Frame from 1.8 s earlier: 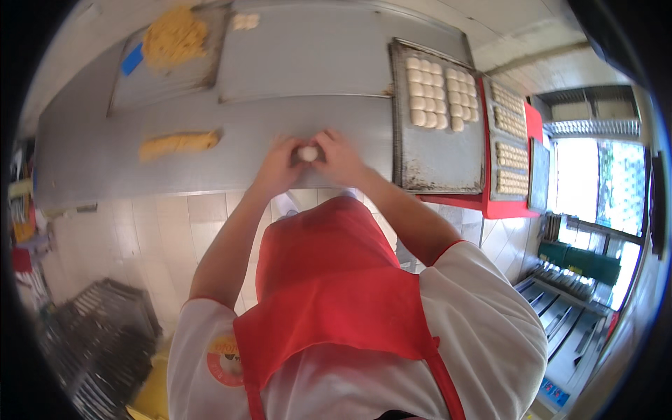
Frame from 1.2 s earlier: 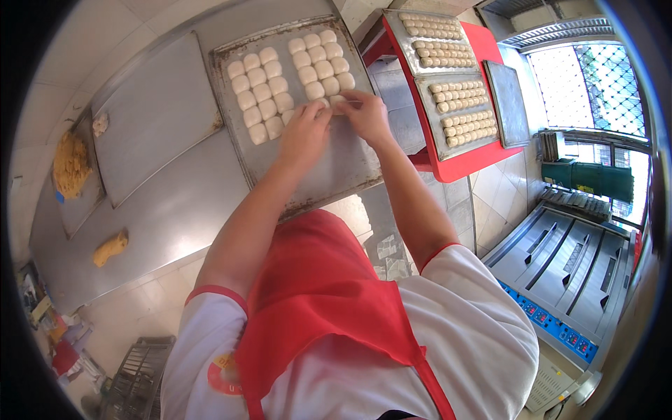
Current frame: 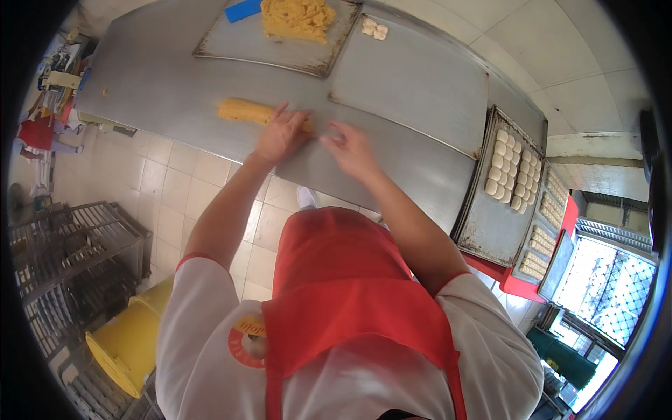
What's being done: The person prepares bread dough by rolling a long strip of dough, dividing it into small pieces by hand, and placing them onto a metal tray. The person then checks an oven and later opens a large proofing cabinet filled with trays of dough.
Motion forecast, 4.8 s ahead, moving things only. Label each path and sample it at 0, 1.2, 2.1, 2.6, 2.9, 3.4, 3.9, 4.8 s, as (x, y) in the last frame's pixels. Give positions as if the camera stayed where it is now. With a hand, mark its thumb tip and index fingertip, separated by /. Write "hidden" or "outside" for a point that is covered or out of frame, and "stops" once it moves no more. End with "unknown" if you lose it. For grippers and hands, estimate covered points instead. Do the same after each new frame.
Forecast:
white dough ball: hidden (382, 59) (382, 165) (378, 169) (392, 165) (406, 173) (384, 172) (390, 178)
small orange filling piece: hidden (319, 138) (380, 164) (374, 173) (391, 168) (406, 176) hidden hidden
left hand: (306, 135)/(310, 112) (311, 118)/(320, 119) (376, 155)/(372, 134) (377, 176)/(374, 155) (394, 171)/(391, 159) (402, 171)/(401, 160) (372, 179)/(384, 154) (382, 168)/(379, 153)
right hand: (327, 140)/(333, 125) (382, 63)/(385, 63) (382, 169)/(385, 156) (381, 174)/(383, 164) (396, 173)/(395, 161) (406, 182)/(407, 163) (385, 176)/(387, 161) (390, 177)/(395, 161)

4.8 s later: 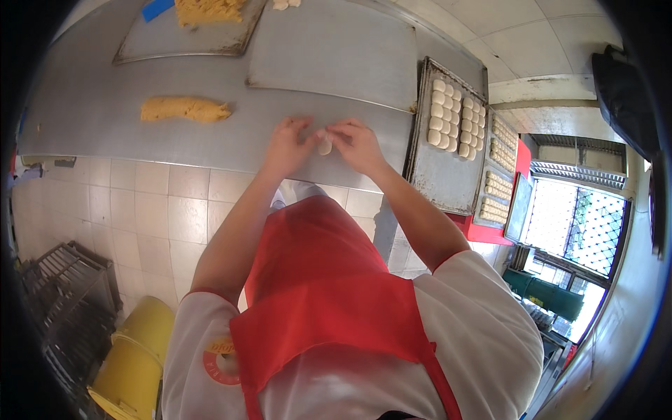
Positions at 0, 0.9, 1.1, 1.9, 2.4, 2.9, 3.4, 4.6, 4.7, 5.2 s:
white dough ball: (324, 145) (474, 158) (472, 155) (479, 158) stops
white dough ball: hidden hidden hidden hidden hidden hidden (297, 48) (313, 148) (312, 148) (311, 131)
orange filling log: (186, 109) (186, 109) (186, 109) (186, 109) (172, 106) (182, 108) stops
small orange filling piece: hidden hidden hidden hidden (228, 106) (233, 88) (212, 103) (311, 145) (311, 148) (313, 133)
left hand: (314, 136)/(309, 122) (460, 176)/(471, 160) (459, 176)/(469, 159) (262, 138)/(258, 109) (222, 118)/(219, 99) (239, 91)/(234, 75) (211, 94)/(224, 87) (304, 151)/(309, 131) (307, 156)/(309, 131) (309, 137)/(309, 124)
right hand: (324, 144)/(327, 127) (476, 158)/(476, 157) (472, 154)/(472, 152) (429, 135)/(443, 117) (217, 113)/(226, 100) (247, 69)/(254, 59) (296, 50)/(301, 45) (317, 150)/(324, 133) (313, 153)/(316, 137) (318, 139)/(313, 127)

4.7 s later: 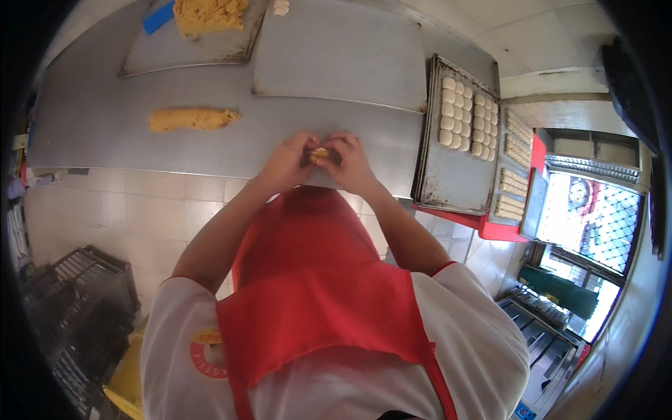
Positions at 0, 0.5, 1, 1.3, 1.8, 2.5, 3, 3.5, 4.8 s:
white dough ball: (320, 154) (321, 137) (333, 152) (321, 153) (319, 143) (327, 149) (417, 161) (435, 150) (443, 151)
small orange filling piece: (319, 154) (320, 140) (333, 156) hidden hidden hidden hidden hidden hidden
left hand: (316, 163)/(316, 138) (316, 145)/(315, 131) (326, 147)/(326, 137) (316, 156)/(321, 142) (315, 169)/(318, 139) (323, 151)/(317, 135) (413, 172)/(404, 143) (423, 158)/(421, 135) (238, 149)/(223, 122)
right hand: (321, 159)/(324, 143) (325, 146)/(320, 134) (335, 158)/(330, 141) (328, 158)/(326, 145) (329, 165)/(323, 148) (335, 156)/(333, 138) (418, 164)/(423, 155) (435, 150)/(442, 148) (399, 120)/(407, 102)

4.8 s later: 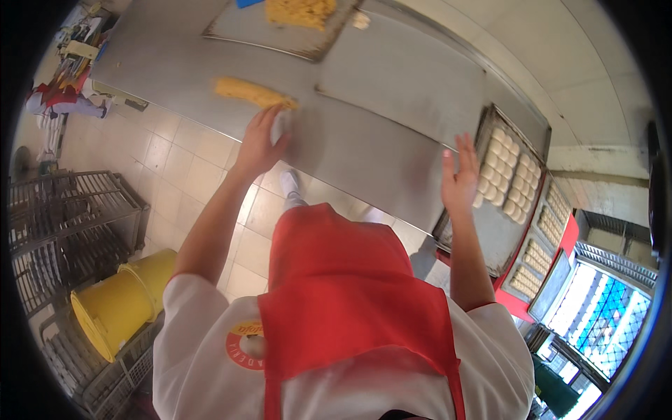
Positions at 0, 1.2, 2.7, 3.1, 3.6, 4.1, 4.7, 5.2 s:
white dough ball: hidden hidden (354, 160) (347, 161) (343, 171) (357, 166) (364, 151) (360, 164)
small orange filling piece: hidden (290, 91) (355, 158) (347, 162) (343, 170) hidden hidden hidden
left hand: (287, 134)/(282, 106) (298, 89)/(304, 86) (348, 162)/(358, 141) (342, 168)/(349, 145) (345, 171)/(350, 161) (351, 167)/(361, 157) (349, 176)/(366, 147) (343, 138)/(346, 123)
right hand: (441, 153)/(453, 138) (348, 47)/(351, 40) (359, 164)/(365, 150) (349, 171)/(353, 164) (352, 181)/(355, 163) (362, 172)/(365, 162) (367, 174)/(369, 158) (358, 145)/(370, 130)

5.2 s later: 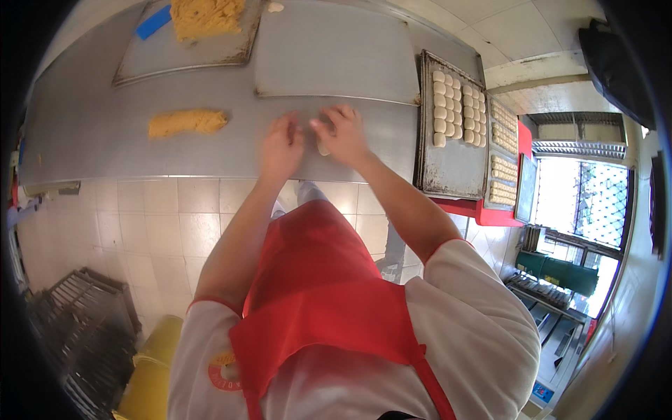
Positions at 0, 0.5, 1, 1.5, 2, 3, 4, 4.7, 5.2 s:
white dough ball: (323, 148) (351, 149) (441, 142) (448, 141) stops
white dough ball: (275, 7) (275, 7) (275, 7) (275, 7) (275, 7) (275, 7) (321, 147) (323, 155) (329, 140)
small orange filling piece: hidden hidden hidden hidden hidden (218, 104) hidden (318, 153) (328, 143)
left hand: (298, 129)/(296, 114) (351, 159)/(350, 138) (430, 148)/(436, 141) (423, 150)/(430, 136) (222, 128)/(221, 102) (233, 106)/(226, 88) (266, 130)/(283, 142) (314, 160)/(317, 131) (324, 148)/(324, 135)
right hand: (314, 131)/(320, 112) (355, 162)/(362, 140) (443, 143)/(445, 139) (436, 154)/(447, 136) (325, 128)/(326, 105) (267, 36)/(266, 28) (316, 116)/(318, 101) (328, 154)/(329, 140) (332, 148)/(330, 136)

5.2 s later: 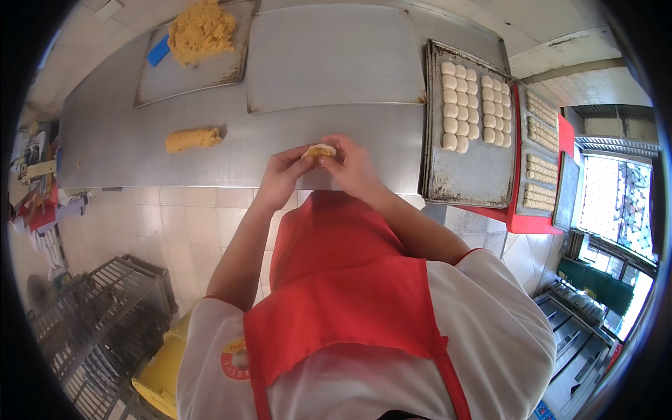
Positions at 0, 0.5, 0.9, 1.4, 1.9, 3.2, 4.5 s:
white dough ball: (319, 150) (314, 168) (310, 155) (312, 143) (309, 158) (484, 150) (444, 149)
left hand: (313, 159)/(317, 145) (314, 158)/(318, 148) (306, 157)/(311, 137) (322, 171)/(318, 141) (293, 138)/(291, 126) (454, 173)/(461, 153) (226, 144)/(222, 123)
right hand: (323, 158)/(323, 145) (321, 170)/(316, 151) (318, 155)/(317, 145) (331, 162)/(326, 144) (309, 130)/(315, 114) (467, 146)/(471, 144) (266, 128)/(267, 110)

